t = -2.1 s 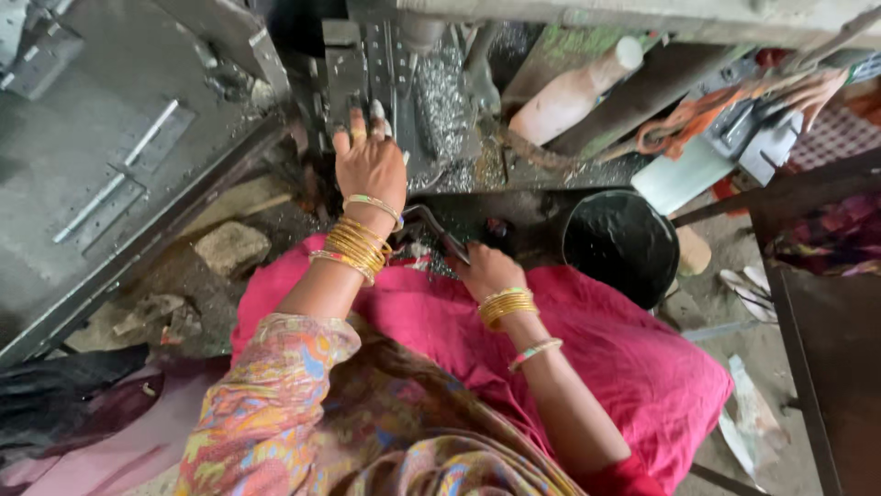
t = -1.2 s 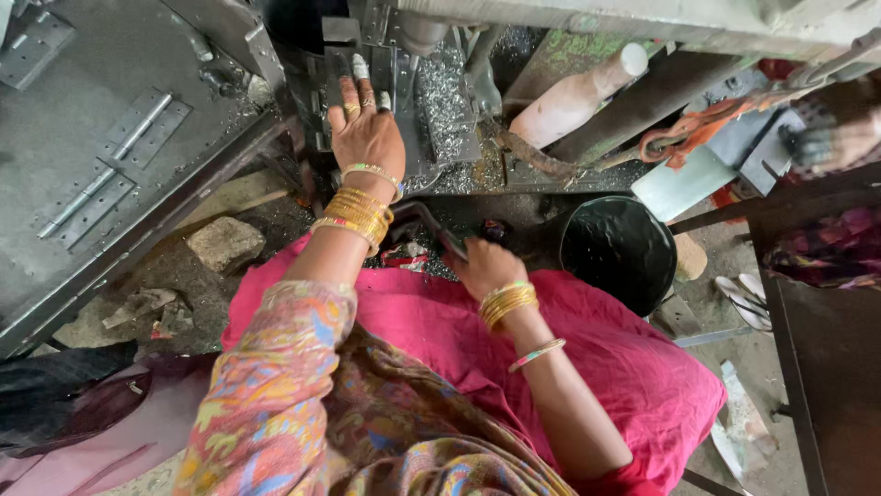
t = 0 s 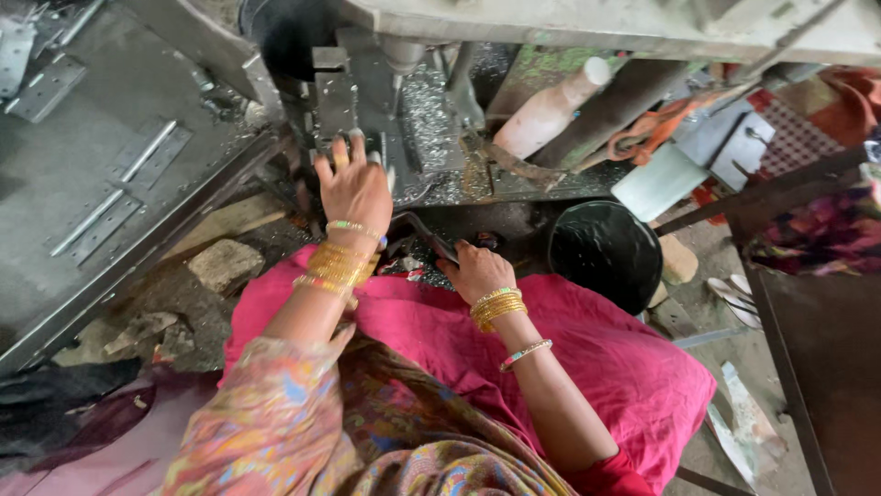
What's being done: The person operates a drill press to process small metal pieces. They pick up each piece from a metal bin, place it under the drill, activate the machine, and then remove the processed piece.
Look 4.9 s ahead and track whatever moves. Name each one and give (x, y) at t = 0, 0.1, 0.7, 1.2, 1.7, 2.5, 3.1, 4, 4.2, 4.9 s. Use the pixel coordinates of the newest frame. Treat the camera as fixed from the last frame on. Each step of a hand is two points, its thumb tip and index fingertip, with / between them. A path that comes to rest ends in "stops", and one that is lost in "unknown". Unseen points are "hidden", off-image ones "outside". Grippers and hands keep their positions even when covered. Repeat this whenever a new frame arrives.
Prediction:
bent metal lever handle: (431, 238) (431, 239) (430, 246) (430, 245) (429, 259) (421, 252) (426, 240) (431, 234) (433, 231) (431, 242)
steel hinge with holes: (379, 117) (380, 132) (377, 142) (380, 131) (378, 119) (368, 114) (370, 88) stops
steel hinge with holes: (150, 152) (150, 152) (150, 152) (150, 152) (150, 152) (150, 152) (101, 185) (325, 148) (363, 133) (376, 140)
left hand: (399, 172)/(379, 164) (394, 204)/(376, 186) (384, 177)/(373, 154) (382, 173)/(376, 165) (377, 154)/(372, 142) (370, 155)/(363, 140) (236, 178)/(224, 165) (329, 151)/(323, 142) (396, 167)/(386, 162) (393, 167)/(381, 161)
right hand: (437, 260)/(459, 257) (438, 259)/(464, 258) (440, 266)/(463, 269) (442, 282)/(464, 280) (435, 281)/(461, 277) (436, 279)/(463, 281) (438, 256)/(463, 244) (441, 252)/(461, 247) (440, 247)/(459, 243) (435, 259)/(462, 263)

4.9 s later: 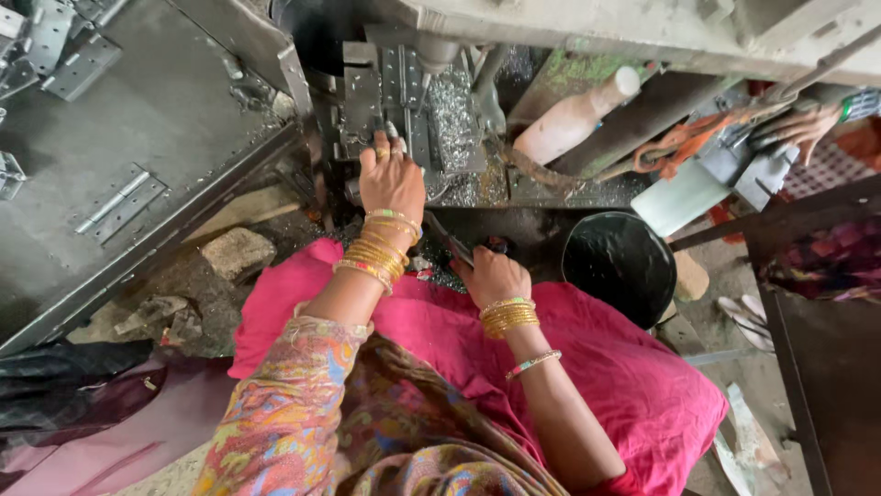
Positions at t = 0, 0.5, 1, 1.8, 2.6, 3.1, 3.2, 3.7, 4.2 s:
bent metal lever handle: (449, 241) (447, 235) (448, 236) (443, 236) (440, 242) (439, 240) (436, 228) stops
steel hinge with holes: (401, 77) (401, 77) (401, 77) (393, 60) hidden hidden hidden hidden hidden
steel hinge with holes: (405, 136) (406, 135) (402, 129) (400, 120) (399, 98) (396, 104) (401, 125) (387, 97) (402, 115)
left hand: (415, 165)/(404, 158) (409, 164)/(397, 156) (400, 163)/(390, 156) (398, 155)/(394, 140) (392, 131)/(390, 121) (397, 139)/(390, 124) (396, 183)/(382, 156) (405, 139)/(398, 141) (407, 155)/(391, 152)
right hand: (452, 259)/(478, 264) (453, 255)/(478, 259) (453, 257)/(480, 267) (447, 260)/(475, 267) (451, 265)/(474, 272) (445, 255)/(470, 258) (447, 233)/(465, 230) (442, 229)/(464, 227) (449, 249)/(475, 245)

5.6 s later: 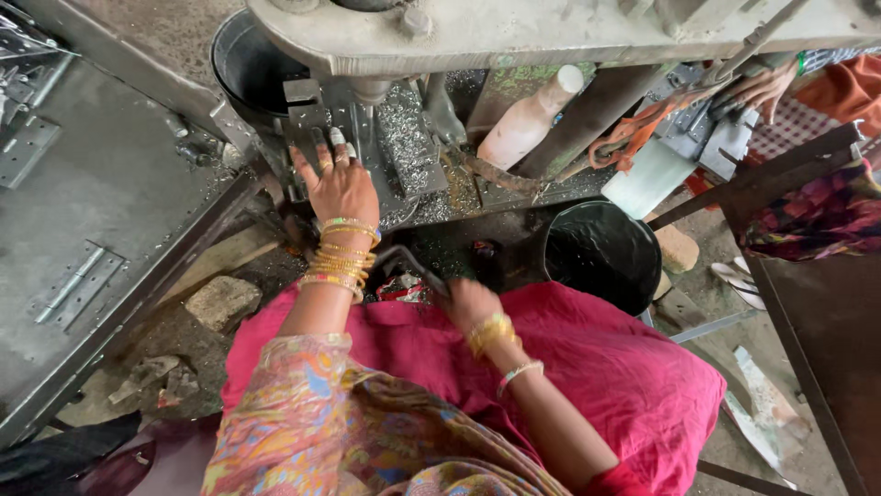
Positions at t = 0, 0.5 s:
steel hinge with holes: (352, 134) (353, 113)

